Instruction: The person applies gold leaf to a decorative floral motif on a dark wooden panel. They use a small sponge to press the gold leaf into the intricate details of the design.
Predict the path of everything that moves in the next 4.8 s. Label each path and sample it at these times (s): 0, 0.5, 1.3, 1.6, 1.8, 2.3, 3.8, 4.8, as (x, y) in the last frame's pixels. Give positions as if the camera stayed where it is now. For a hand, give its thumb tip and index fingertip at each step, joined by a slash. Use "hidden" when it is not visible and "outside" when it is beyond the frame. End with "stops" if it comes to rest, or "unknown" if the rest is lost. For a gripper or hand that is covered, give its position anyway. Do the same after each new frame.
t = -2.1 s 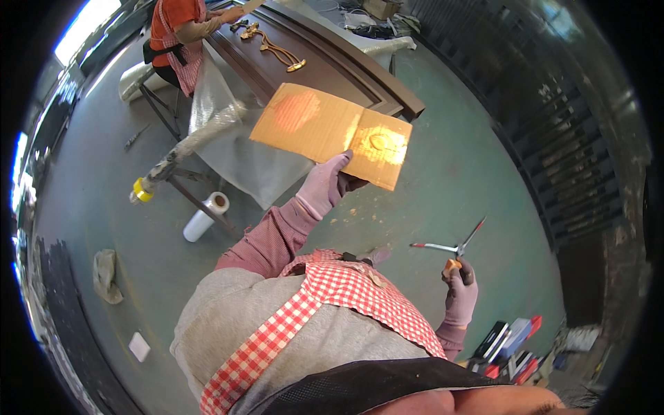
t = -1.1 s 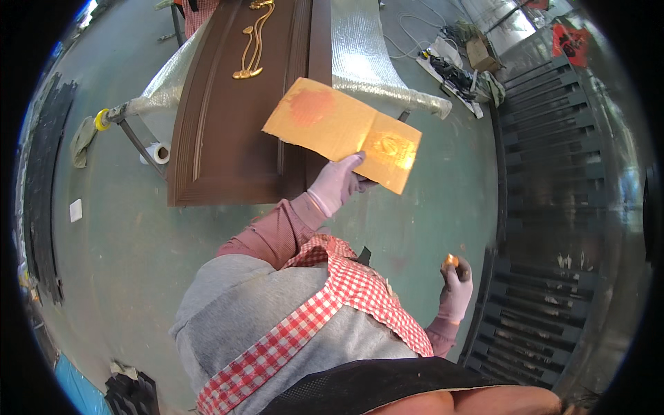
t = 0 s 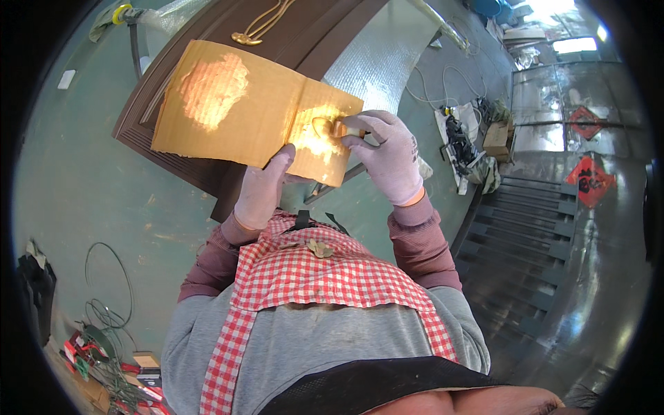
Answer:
cardboard palette with gold and red patches: (256, 110) (219, 106) (193, 87) (186, 70) (187, 64) (186, 71) (193, 70) (208, 65)
small gold-stained sponge: (343, 128) (311, 102) (289, 35) (305, 13) (302, 16) (291, 15) (288, 19) (260, 17)
left hand: (288, 150)/(293, 138) (254, 131)/(263, 120) (212, 91)/(221, 86) (202, 71)/(205, 71) (203, 64)/(200, 68) (216, 84)/(203, 72) (219, 78)/(213, 73) (242, 81)/(240, 62)
right hand: (347, 144)/(348, 123) (312, 109)/(308, 95) (293, 38)/(288, 29) (307, 14)/(306, 12) (302, 19)/(302, 15) (291, 18)/(291, 13) (286, 21)/(286, 17) (266, 22)/(257, 14)

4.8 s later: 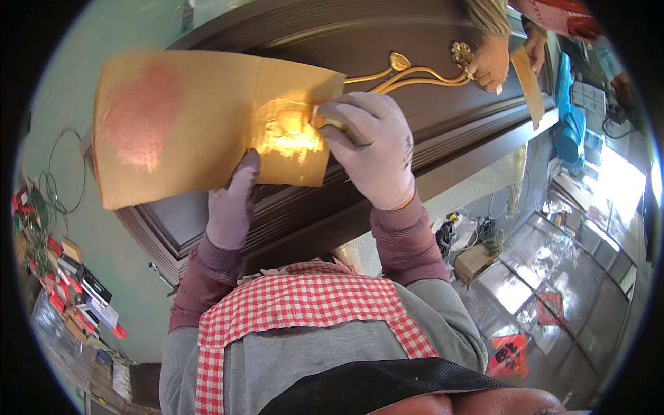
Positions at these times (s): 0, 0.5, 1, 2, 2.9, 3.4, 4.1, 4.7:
cardboard palette with gold and red patches: (216, 122) (183, 134) (180, 136) (179, 141) (176, 139) (175, 139) stops
small gold-stained sponge: (327, 118) (374, 86) (341, 87) (327, 93) (320, 99) (316, 103) (307, 126) (314, 131)
left hand: (247, 181)/(256, 157) (211, 181)/(212, 157) (210, 183)/(203, 161) (204, 190)/(205, 161) (204, 183)/(207, 165) (205, 182)/(204, 161) (202, 190)/(202, 166) (203, 191)/(201, 168)
right hand: (327, 135)/(324, 114) (368, 91)/(376, 83) (337, 91)/(343, 82) (323, 95)/(328, 88) (315, 102)/(318, 93) (314, 106)/(313, 95) (307, 130)/(303, 119) (314, 138)/(314, 128)

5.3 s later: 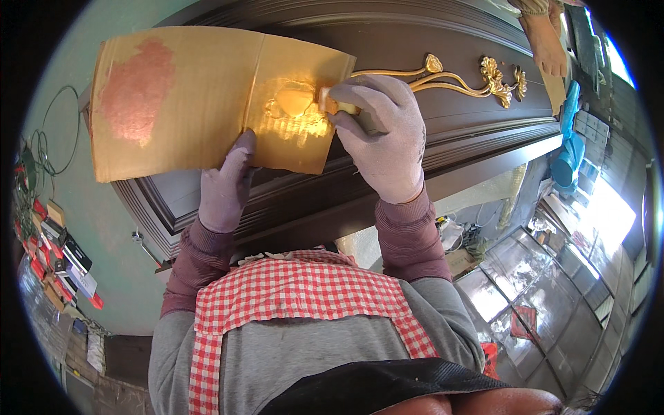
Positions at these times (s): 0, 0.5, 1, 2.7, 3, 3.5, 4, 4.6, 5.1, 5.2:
cardboard palette with gold and red patches: (221, 100) (200, 105) (180, 108) stops
small gold-stained sponge: (336, 102) (375, 92) (337, 98) (331, 78) (330, 72) (315, 80) (329, 87) (329, 96) (318, 109) (333, 107)
left hand: (249, 166)/(251, 138) (222, 164)/(223, 136) (200, 155)/(202, 136) (201, 158)/(203, 135) (198, 161)/(200, 139) stops
right hand: (341, 118)/(337, 93) (374, 103)/(379, 87) (339, 102)/(336, 91) (336, 81)/(330, 71) (335, 76)/(329, 66) (324, 78)/(317, 71) (330, 96)/(325, 86) (328, 105)/(324, 95) (326, 112)/(322, 103) (333, 110)/(330, 100)

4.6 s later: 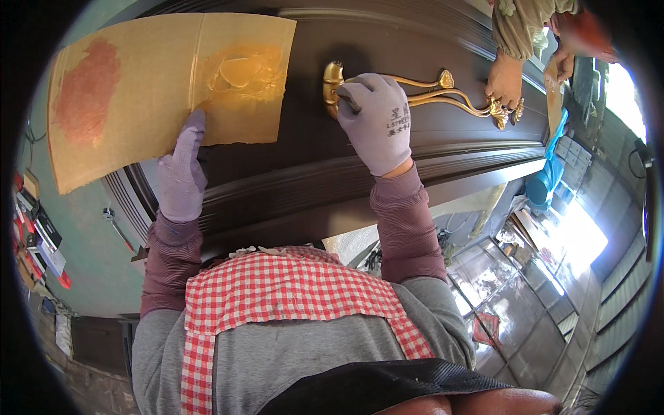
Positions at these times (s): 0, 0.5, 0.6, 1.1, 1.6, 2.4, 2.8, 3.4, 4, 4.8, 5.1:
cardboard palette with gold and red patches: (172, 89) (172, 89) (175, 88) (176, 86) (183, 82) (201, 63) (319, 63) (352, 77) (320, 74) (302, 74) (306, 75)
small gold-stained sponge: (343, 94) (329, 106) (345, 107) (339, 113) (346, 122) (365, 128) (438, 145) (443, 139) (460, 113) (464, 100) (450, 96)
left hand: (188, 142)/(195, 119) (189, 142)/(195, 121) (190, 143)/(195, 122) (193, 140)/(198, 118) (196, 144)/(205, 117) (217, 126)/(225, 94) (323, 124)/(334, 101) (347, 134)/(365, 125) (325, 129)/(337, 114) (299, 137)/(328, 114) (299, 137)/(334, 114)
right hand: (340, 103)/(338, 92) (337, 110)/(335, 100) (344, 110)/(343, 99) (345, 116)/(344, 107) (349, 125)/(347, 115) (362, 131)/(366, 119) (427, 153)/(451, 140) (433, 147)/(451, 134) (456, 118)/(464, 112) (460, 101)/(466, 98) (445, 97)/(452, 91)

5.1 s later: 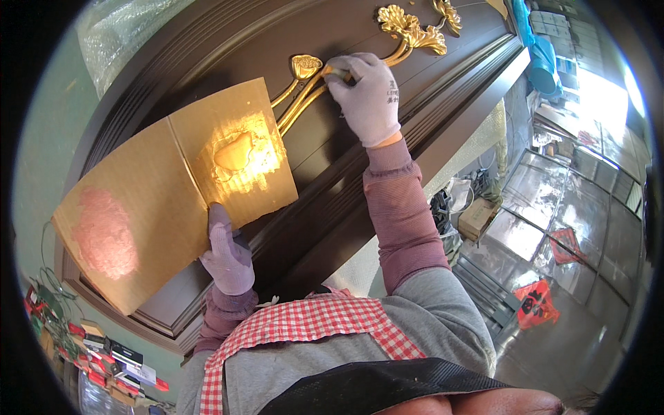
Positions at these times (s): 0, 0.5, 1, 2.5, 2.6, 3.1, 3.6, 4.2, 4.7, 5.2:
small gold-stained sponge: (335, 73) (326, 82) (321, 88) (358, 75) (352, 78) (349, 80) (337, 84) (383, 69) (379, 67) (391, 66)
left hand: (220, 230)/(214, 209) (221, 229)/(221, 216) (226, 230)/(224, 215) (225, 228)/(224, 212) (227, 227)/(227, 215) (224, 234)/(221, 214) (226, 230)/(224, 214) (224, 230)/(219, 212) (222, 228)/(219, 213) (228, 224)/(226, 203)
right hand: (331, 77)/(333, 65) (322, 89)/(323, 76) (318, 97)/(316, 82) (355, 83)/(361, 70) (346, 86)/(351, 74) (344, 86)/(349, 75) (333, 92)/(335, 78) (378, 72)/(383, 66) (373, 70)/(378, 65) (386, 70)/(392, 64)

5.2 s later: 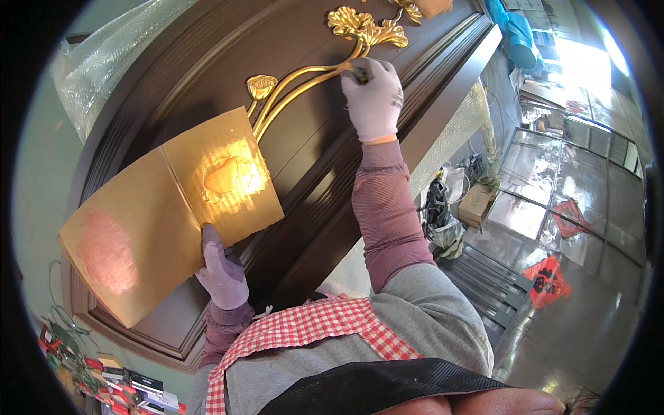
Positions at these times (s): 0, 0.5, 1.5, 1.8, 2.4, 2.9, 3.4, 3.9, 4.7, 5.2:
cardboard palette with gold and red patches: (170, 211) (208, 165) (220, 166) (222, 167) (222, 169) (222, 171) stops
small gold-stained sponge: (351, 70) (336, 121) (367, 39) (359, 31) (358, 32) (358, 31) (346, 28) (342, 32) (336, 22) (344, 17)
left hand: (215, 246)/(210, 227) (250, 210)/(250, 182) (265, 209)/(268, 194) (262, 218)/(267, 192) (268, 214)/(270, 203) (266, 222)/(267, 201) (265, 226)/(270, 203) (265, 226)/(271, 205) (263, 228)/(271, 202) (261, 230)/(268, 204)
right hand: (346, 74)/(352, 67) (337, 137)/(339, 101) (365, 42)/(368, 33) (356, 40)/(360, 31) (357, 36)/(360, 26) (352, 34)/(354, 21) (345, 35)/(345, 26) (344, 36)/(343, 26) (338, 25)/(333, 13) (345, 21)/(340, 12)

